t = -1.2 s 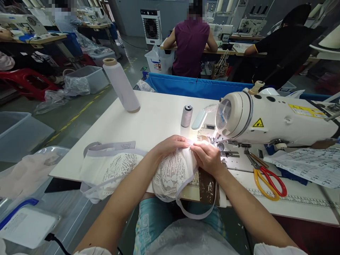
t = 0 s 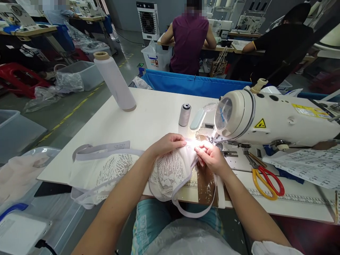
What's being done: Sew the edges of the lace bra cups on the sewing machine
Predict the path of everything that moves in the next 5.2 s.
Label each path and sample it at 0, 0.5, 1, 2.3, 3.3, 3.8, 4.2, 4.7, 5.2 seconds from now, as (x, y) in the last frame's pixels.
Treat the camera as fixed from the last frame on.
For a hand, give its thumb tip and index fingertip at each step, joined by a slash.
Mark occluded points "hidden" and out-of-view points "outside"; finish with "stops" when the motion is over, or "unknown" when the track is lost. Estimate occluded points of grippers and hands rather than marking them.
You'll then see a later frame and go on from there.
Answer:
right hand: (195, 148)/(197, 152) (200, 149)/(198, 148) (202, 152)/(198, 150) (193, 153)/(190, 154) (192, 151)/(188, 153) (192, 152)/(188, 152) (196, 150)/(195, 151) (193, 152)/(191, 152) (192, 152)/(188, 153)

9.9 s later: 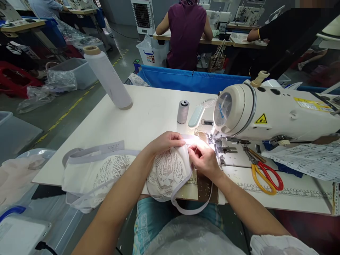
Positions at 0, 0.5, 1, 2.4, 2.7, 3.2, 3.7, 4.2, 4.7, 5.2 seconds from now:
left hand: (186, 143)/(180, 146) (187, 144)/(180, 147) (187, 145)/(180, 148) (187, 148)/(180, 150) (187, 147)/(180, 149) (187, 147)/(178, 148) (186, 147)/(177, 148) (185, 148)/(177, 148) (187, 149)/(178, 149) (190, 152)/(180, 153)
right hand: (190, 149)/(190, 153) (189, 147)/(188, 152) (190, 148)/(189, 153) (201, 143)/(203, 147) (199, 145)/(197, 145) (196, 150)/(192, 152) (195, 151)/(192, 153) stops

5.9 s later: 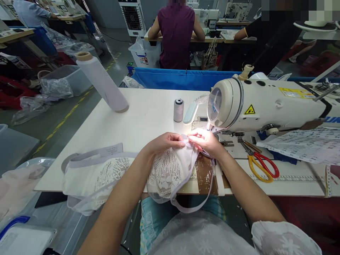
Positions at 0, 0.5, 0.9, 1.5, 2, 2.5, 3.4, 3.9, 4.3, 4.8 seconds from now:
right hand: (188, 138)/(189, 137) (186, 137)/(190, 142) (188, 138)/(190, 140) (188, 141)/(188, 144) stops

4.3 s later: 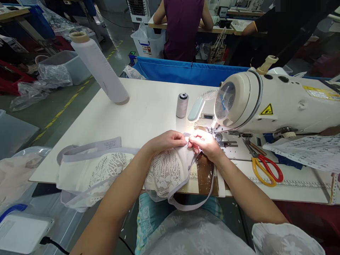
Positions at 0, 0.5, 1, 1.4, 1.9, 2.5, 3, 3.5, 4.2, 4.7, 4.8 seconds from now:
right hand: (189, 139)/(191, 142) (187, 140)/(190, 144) (188, 140)/(190, 143) (186, 142)/(191, 144) (186, 141)/(191, 144) (187, 143)/(192, 145) (189, 140)/(190, 145) (198, 137)/(198, 139) (189, 144)/(182, 142) (192, 149)/(187, 149) (198, 143)/(196, 144)

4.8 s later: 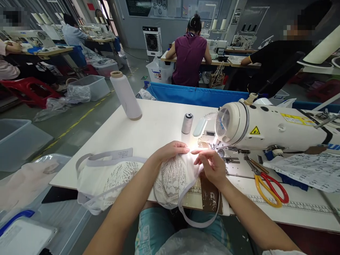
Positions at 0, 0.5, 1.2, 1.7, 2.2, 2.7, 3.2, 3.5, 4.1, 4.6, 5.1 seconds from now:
left hand: (192, 150)/(185, 155) (190, 151)/(181, 154) (192, 152)/(190, 152) (191, 153)/(189, 156) (189, 153)/(188, 156) (191, 156)/(190, 160) (192, 157)/(188, 162) (191, 157)/(188, 162) (191, 159)/(191, 162) (190, 161)/(190, 165) (189, 161)/(189, 165)
right hand: (201, 156)/(200, 157) (203, 153)/(203, 156) (197, 153)/(194, 155) (197, 153)/(200, 161) (196, 153)/(193, 156) (195, 151)/(196, 156) (193, 151)/(198, 157) (193, 151)/(195, 157) (196, 157)/(196, 159) (196, 153)/(199, 158) (194, 153)/(197, 158)

